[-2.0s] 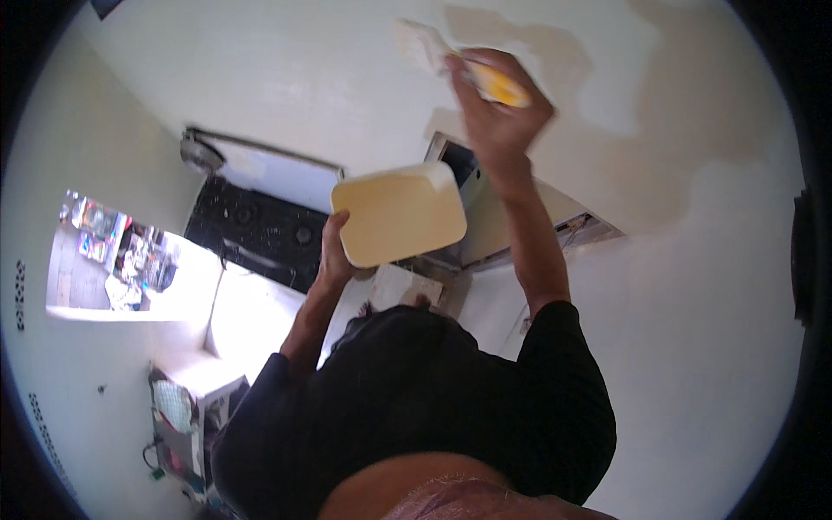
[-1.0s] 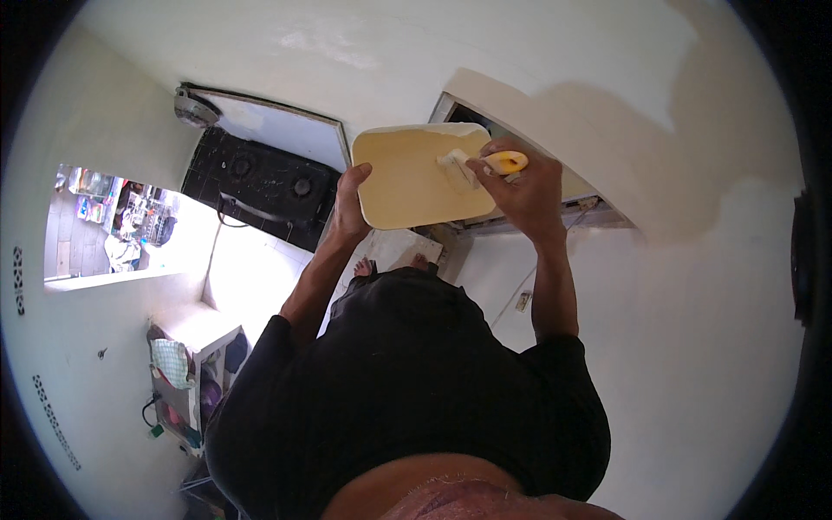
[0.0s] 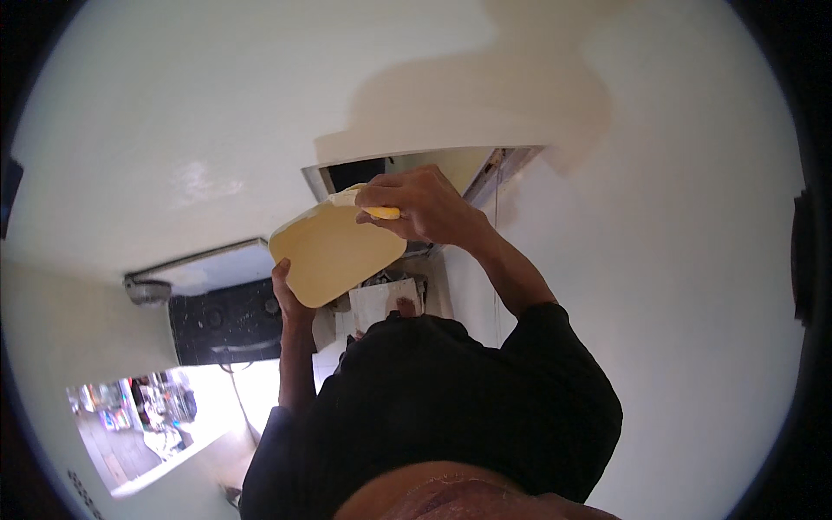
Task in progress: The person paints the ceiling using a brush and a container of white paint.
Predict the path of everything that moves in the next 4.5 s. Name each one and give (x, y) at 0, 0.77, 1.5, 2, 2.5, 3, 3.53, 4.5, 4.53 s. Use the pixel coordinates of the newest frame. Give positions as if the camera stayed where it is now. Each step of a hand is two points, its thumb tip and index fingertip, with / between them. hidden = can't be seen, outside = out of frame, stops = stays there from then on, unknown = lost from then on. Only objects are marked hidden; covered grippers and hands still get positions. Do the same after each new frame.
yellow-handled paintbrush: (364, 207) (462, 200) (477, 225) (476, 229) (486, 246) (498, 216) (601, 183) (591, 166) (590, 166)
rectangular plastic paint container: (337, 247) (370, 232) (398, 235) (415, 227) (412, 221) (425, 227) (386, 218) (325, 216) (326, 216)
left hand: (285, 257)/(307, 242) (309, 241)/(332, 225) (339, 229)/(364, 216) (357, 220)/(382, 211) (357, 216)/(381, 204) (365, 213)/(389, 204) (332, 217)/(350, 205) (286, 232)/(282, 209) (292, 236)/(285, 211)
right hand: (369, 223)/(372, 206) (454, 211)/(467, 201) (472, 243)/(485, 226) (473, 243)/(480, 224) (487, 259)/(493, 237) (498, 231)/(504, 212) (596, 184)/(602, 181) (584, 169)/(589, 167) (581, 169)/(587, 167)

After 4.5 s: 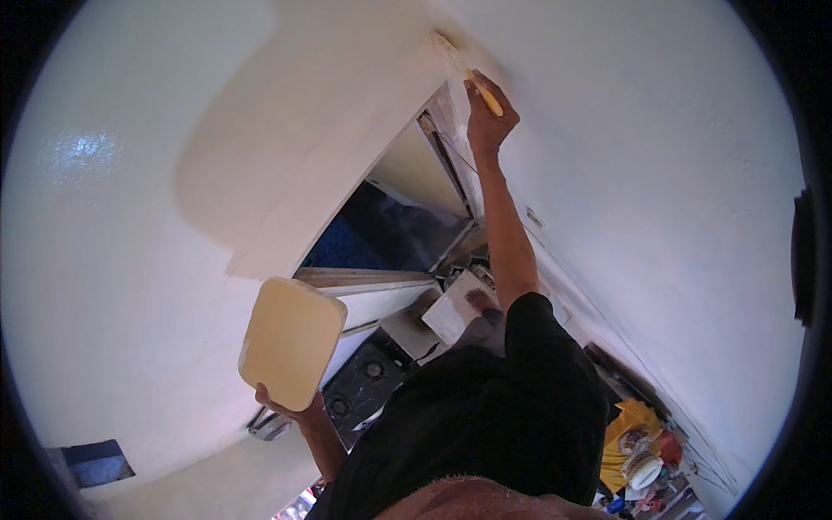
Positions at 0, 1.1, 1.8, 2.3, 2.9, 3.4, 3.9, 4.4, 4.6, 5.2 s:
yellow-handled paintbrush: (468, 75) (371, 216) (418, 148) (451, 88) (316, 179) (375, 74) (291, 306) (289, 315) (283, 303) (289, 329)
rectangular plastic paint container: (291, 343) (294, 348) (294, 349) (298, 343) (305, 336) (318, 321) (324, 318) (324, 338) (329, 335) (318, 318)
left hand: (275, 379)/(264, 361) (263, 384)/(266, 360) (275, 381)/(271, 362) (275, 378)/(281, 361) (276, 377)/(284, 357) (294, 359)/(305, 341) (304, 351)/(317, 335) (296, 369)/(306, 347) (297, 369)/(306, 346) (293, 356)/(303, 329)
right hand: (462, 89)/(467, 80) (382, 209)/(381, 200) (420, 162)/(421, 152) (451, 98)/(455, 90) (330, 181)/(329, 167) (377, 71)/(383, 64) (291, 307)/(281, 295) (291, 323)/(285, 306) (288, 321)/(285, 304) (298, 342)/(287, 326)

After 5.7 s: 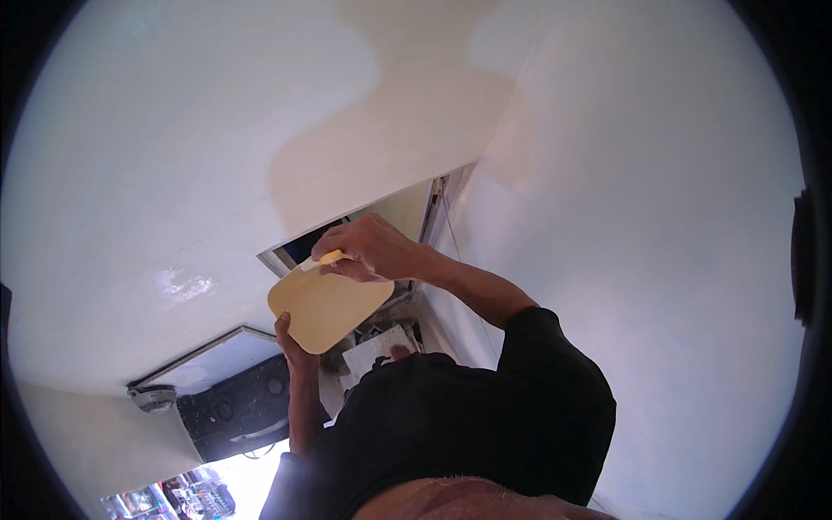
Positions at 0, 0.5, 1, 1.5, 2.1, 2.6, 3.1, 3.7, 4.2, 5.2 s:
yellow-handled paintbrush: (322, 261) (352, 287) (363, 231) (329, 261) (305, 146) (268, 180) (405, 114) (209, 182) (341, 139) (293, 322)
rectangular plastic paint container: (329, 299) (325, 280) (327, 284) (324, 289) (260, 341) (257, 364) (252, 375) (250, 375) (262, 366) (297, 342)
left hand: (282, 311)/(300, 295) (280, 302)/(298, 285) (281, 305)/(298, 288) (277, 310)/(298, 292) (227, 372)/(238, 353) (227, 398)/(236, 376) (225, 411)/(231, 389) (223, 411)/(231, 387) (230, 399)/(241, 379) (261, 370)/(276, 354)
right hand: (329, 272)/(323, 256) (359, 295)/(352, 278) (357, 240)/(362, 226) (339, 268)/(336, 251) (315, 156)/(323, 146) (267, 191)/(275, 179) (399, 121)/(408, 114) (222, 189)/(229, 175) (336, 150)/(344, 138) (291, 328)/(288, 315)

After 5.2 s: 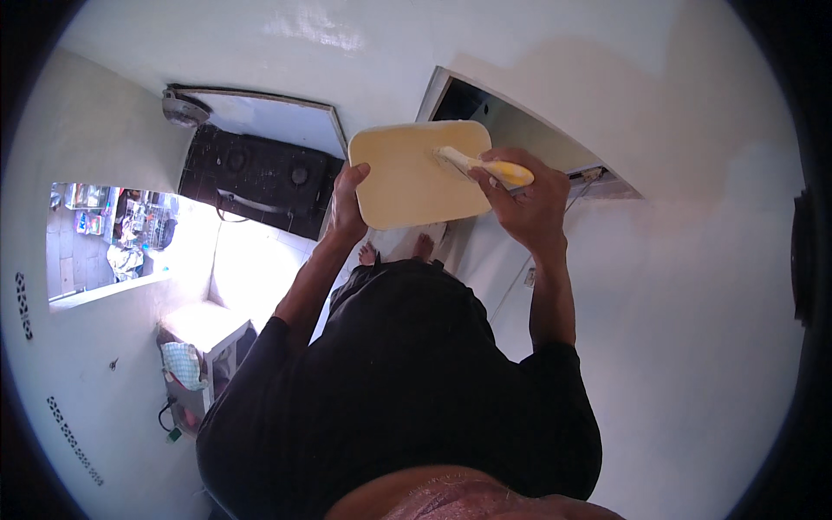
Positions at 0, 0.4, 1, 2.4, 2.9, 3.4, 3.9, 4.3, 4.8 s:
yellow-handled paintbrush: (484, 168) (517, 171) (519, 173) (531, 190) (573, 174) (545, 193) (617, 115) (595, 124) (657, 167)
rectangular plastic paint container: (421, 174) (436, 177) (455, 168) (439, 159) (461, 162) (457, 152) (390, 148) (358, 168) (337, 171)
left hand: (361, 167)/(386, 164) (380, 167)/(398, 168) (407, 156)/(413, 151) (405, 157)/(415, 150) (403, 146)/(425, 136) (403, 135)/(428, 129) (336, 144)/(358, 137) (312, 174)/(325, 162) (274, 184)/(302, 163)
right hand: (476, 171)/(487, 158) (522, 190)/(530, 173) (522, 183)/(530, 167) (525, 203)/(541, 186) (558, 180)/(571, 173) (540, 202)/(550, 189) (616, 127)/(624, 129) (589, 120)/(603, 125) (646, 164)/(656, 170)

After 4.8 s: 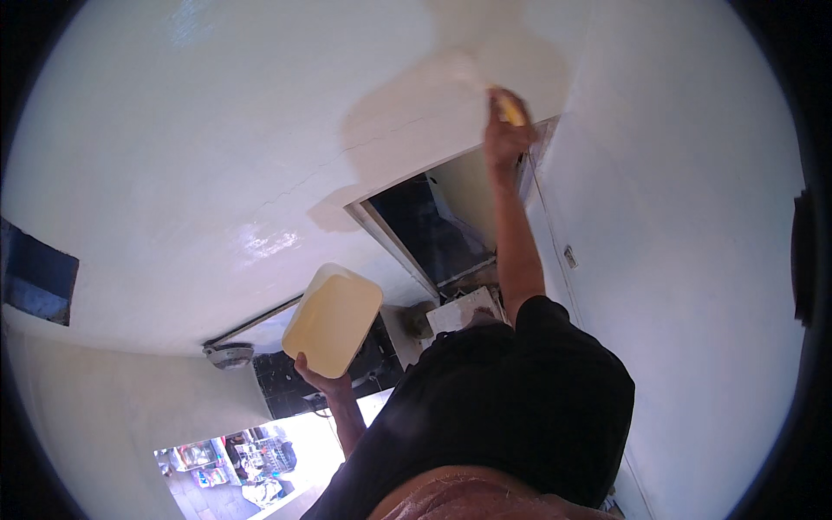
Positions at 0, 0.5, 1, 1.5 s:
yellow-handled paintbrush: (491, 88) (301, 190) (540, 99) (359, 135)
left hand: (297, 358)/(309, 333) (300, 363)/(304, 343) (315, 348)/(305, 333) (312, 353)/(320, 337)
right hand: (485, 97)/(494, 91) (314, 199)/(316, 186) (531, 103)/(538, 102) (370, 147)/(367, 135)

